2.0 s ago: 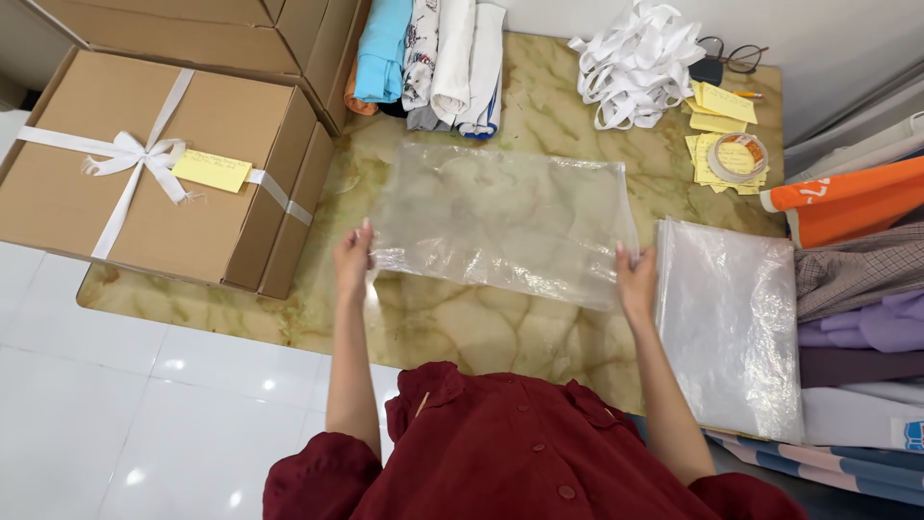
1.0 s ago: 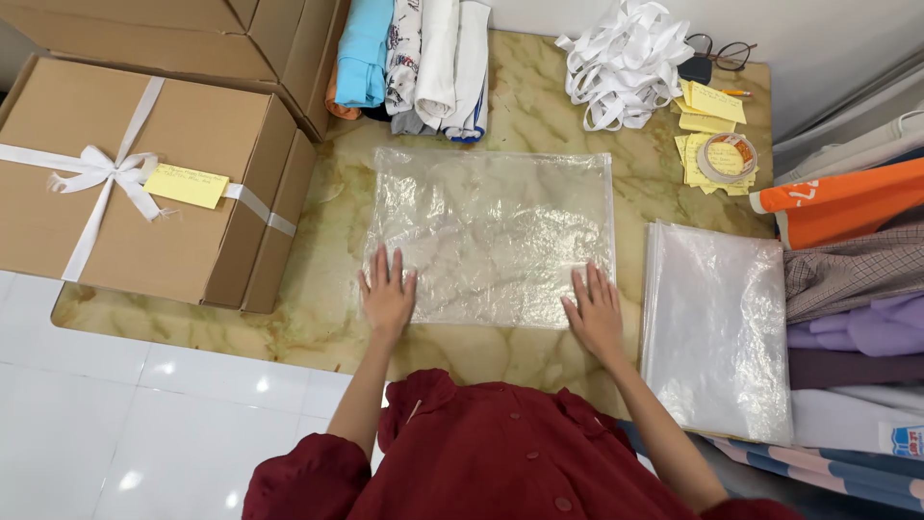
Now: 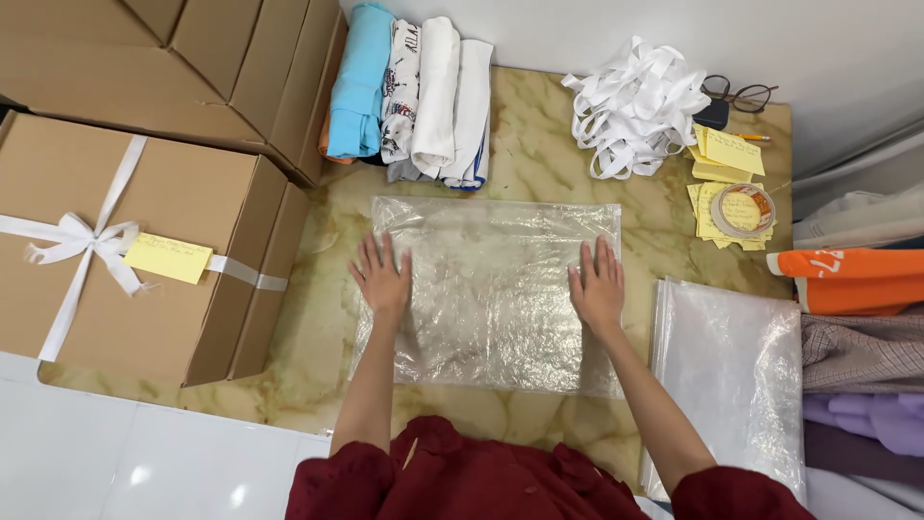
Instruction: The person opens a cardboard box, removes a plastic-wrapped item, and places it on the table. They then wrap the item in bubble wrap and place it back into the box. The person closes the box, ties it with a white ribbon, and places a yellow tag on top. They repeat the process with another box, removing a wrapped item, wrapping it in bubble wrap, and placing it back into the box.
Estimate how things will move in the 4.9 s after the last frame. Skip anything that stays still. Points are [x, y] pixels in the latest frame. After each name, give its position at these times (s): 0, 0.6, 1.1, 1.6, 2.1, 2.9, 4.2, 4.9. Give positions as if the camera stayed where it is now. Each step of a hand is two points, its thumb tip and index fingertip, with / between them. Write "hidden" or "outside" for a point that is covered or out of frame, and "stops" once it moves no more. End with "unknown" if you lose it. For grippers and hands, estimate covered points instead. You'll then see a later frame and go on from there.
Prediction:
clear plastic bag: [491, 295] [494, 294] [489, 291] [468, 312] [477, 305] [523, 308] [523, 317] [525, 305]
left hand: [412, 250]/[389, 233] [425, 219]/[410, 196] [377, 211]/[372, 217] [358, 232]/[346, 244] [419, 285]/[417, 287] [500, 306]/[502, 280] [491, 245]/[484, 219] [480, 299]/[456, 284]
right hand: [569, 268]/[582, 242] [570, 267]/[582, 242] [566, 245]/[579, 229] [559, 274]/[576, 251] [547, 317]/[540, 314] [577, 314]/[581, 311] [550, 317]/[567, 290] [569, 330]/[586, 320]

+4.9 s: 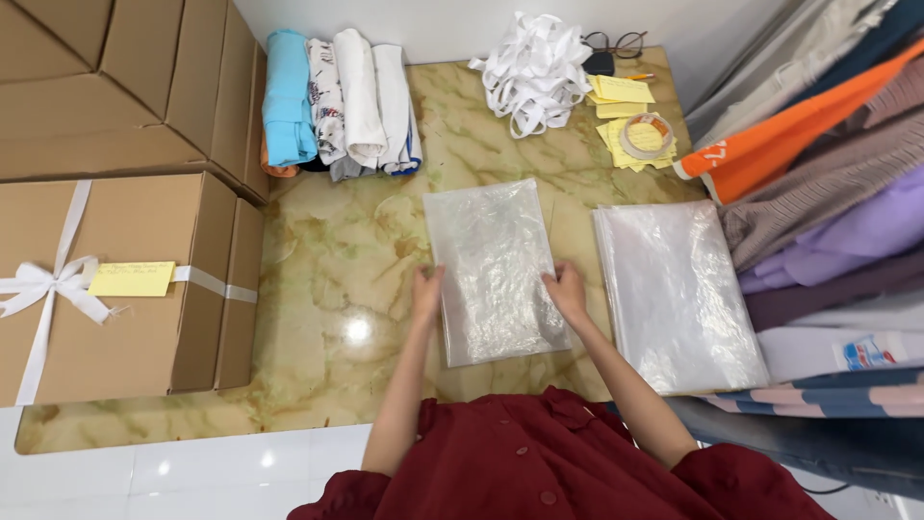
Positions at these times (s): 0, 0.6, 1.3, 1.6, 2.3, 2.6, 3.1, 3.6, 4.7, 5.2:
clear plastic bag: [495, 270] [656, 295] [667, 298] [668, 297] [663, 277] stops
brown cardboard box: [84, 286] [84, 286] [84, 286] [84, 286] [84, 286] [84, 286] [84, 286] [89, 280] [101, 269] [91, 277]
yellow paper tag: [131, 279] [131, 279] [131, 279] [131, 279] [131, 279] [131, 279] [131, 279] [131, 279] [150, 261] [120, 251]
white ribbon: [53, 283] [53, 283] [53, 283] [53, 283] [53, 283] [53, 283] [53, 283] [95, 267] [106, 255] [92, 244]
left hand: [449, 264]/[425, 258] [602, 293]/[592, 283] [618, 316]/[615, 308] [612, 312]/[614, 305] [447, 245]/[460, 240] [307, 236]/[323, 230] [112, 255]/[134, 251] [45, 265]/[52, 264] outside/[46, 263] [30, 243]/[36, 234]
right hand: [537, 274]/[550, 263] [715, 312]/[729, 304] [732, 306]/[737, 299] [730, 302]/[746, 287] [540, 240]/[538, 231] [459, 226]/[459, 214] [235, 269]/[244, 251] [226, 249]/[235, 250] [198, 240]/[230, 243] [194, 236]/[202, 242]

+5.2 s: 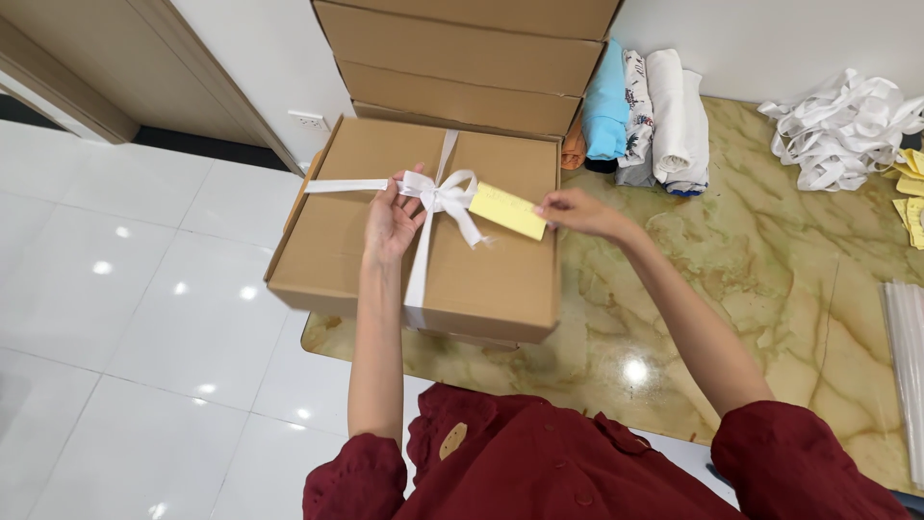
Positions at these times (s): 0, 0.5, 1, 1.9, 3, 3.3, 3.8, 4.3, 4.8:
brown cardboard box: [426, 224] [561, 269] [741, 306] [803, 285] stops
yellow paper tag: [508, 211] [646, 251] [819, 294] [890, 247] [915, 161] stops
white ribbon: [435, 195] [555, 234] [719, 270] [731, 293] [731, 293] [731, 293] [736, 290] [740, 289] [724, 286]
left hand: [392, 180]/[402, 174] [504, 223]/[516, 212] [675, 251]/[690, 247] [716, 259]/[719, 278] [739, 213]/[745, 219] [718, 245]/[712, 247] [729, 298]/[714, 299] [625, 257]/[616, 256] [719, 309]/[700, 309]
right hand: [539, 213]/[537, 220] [669, 253]/[665, 264] [827, 303]/[818, 311] [876, 270]/[872, 274] [855, 215]/[851, 214] [775, 275]/[774, 270] [741, 304]/[747, 302] [847, 279]/[845, 281] [724, 266]/[716, 269]

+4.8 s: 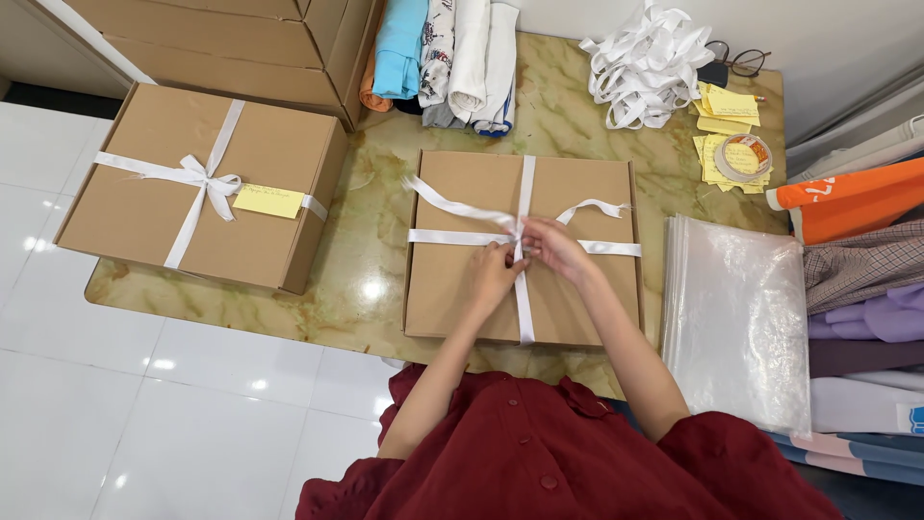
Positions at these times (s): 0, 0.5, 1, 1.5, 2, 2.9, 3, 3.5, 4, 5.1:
brown cardboard box: [521, 246] [521, 246] [521, 246] [521, 246] [521, 246] [521, 246] [521, 246] [521, 246] [538, 210] [488, 211]
white ribbon: [518, 237] [520, 241] [516, 230] [517, 229] [497, 320] [545, 342] [567, 351] [576, 364] [582, 368] [631, 279]
left hand: [527, 261]/[514, 262] [433, 217]/[431, 213] [430, 215]/[428, 214] [407, 195]/[405, 206] [374, 285]/[383, 294] [538, 332]/[531, 329] [570, 339]/[563, 342] [588, 362]/[586, 362] [510, 259]/[498, 289] [476, 269]/[464, 288]
right hand: [519, 216]/[519, 220] [626, 222]/[630, 230] [605, 231]/[615, 247] [634, 218]/[636, 244] [606, 325]/[602, 316] [586, 334]/[583, 338] [585, 334]/[581, 338] [570, 319]/[567, 331] [595, 331]/[590, 344] [685, 226]/[660, 242]

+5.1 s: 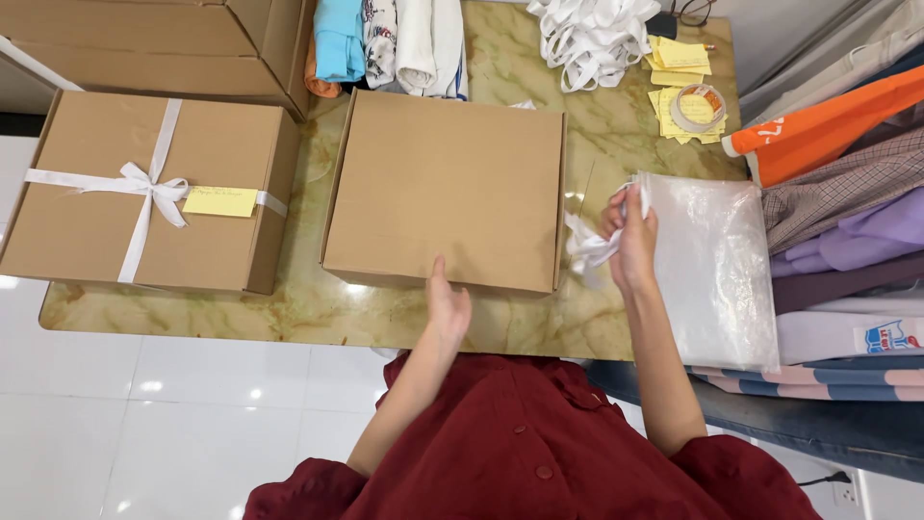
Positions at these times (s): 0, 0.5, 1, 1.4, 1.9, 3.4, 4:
white ribbon: [592, 243] [615, 244] [561, 224] [565, 156] [597, 148] outside hidden
left hand: [441, 251]/[434, 272] [574, 230]/[587, 208] [573, 187]/[583, 190] [554, 227]/[564, 210] [530, 157]/[537, 160] [488, 88]/[490, 90] [392, 149]/[371, 126]
right hand: [639, 184]/[618, 203] [679, 171]/[654, 198] [541, 238]/[548, 202] [565, 140]/[564, 158] [561, 155]/[565, 160] [589, 43]/[623, 30] [552, 178]/[570, 184]

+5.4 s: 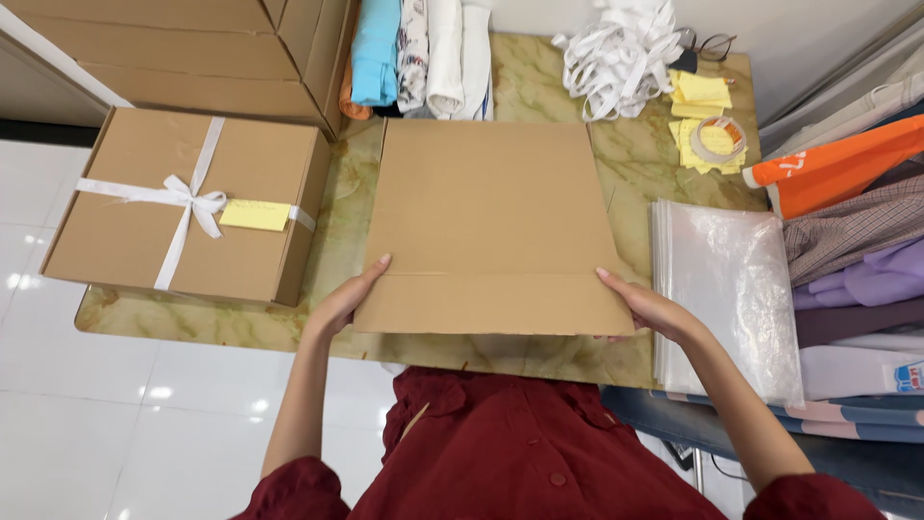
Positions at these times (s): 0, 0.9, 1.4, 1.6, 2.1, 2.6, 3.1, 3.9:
brown cardboard box: [491, 238] [506, 174] [492, 157] stops
plastic-wrapped blue garment: hidden [494, 171] [494, 171] [494, 171] [494, 171] [494, 171] [493, 169] [295, 196]
left hand: [405, 242]/[388, 272] [357, 31]/[347, 43] [382, 65]/[380, 64] [381, 78]/[373, 71] [428, 203]/[414, 190] [474, 253]/[471, 214] [458, 169]/[470, 157] [299, 178]/[301, 169]
right hand: [590, 265]/[591, 298] outside [700, 2]/[681, 5] [685, 19]/[667, 22] [574, 212]/[585, 191] [577, 228]/[573, 213] [579, 212]/[574, 205] [574, 222]/[570, 209]

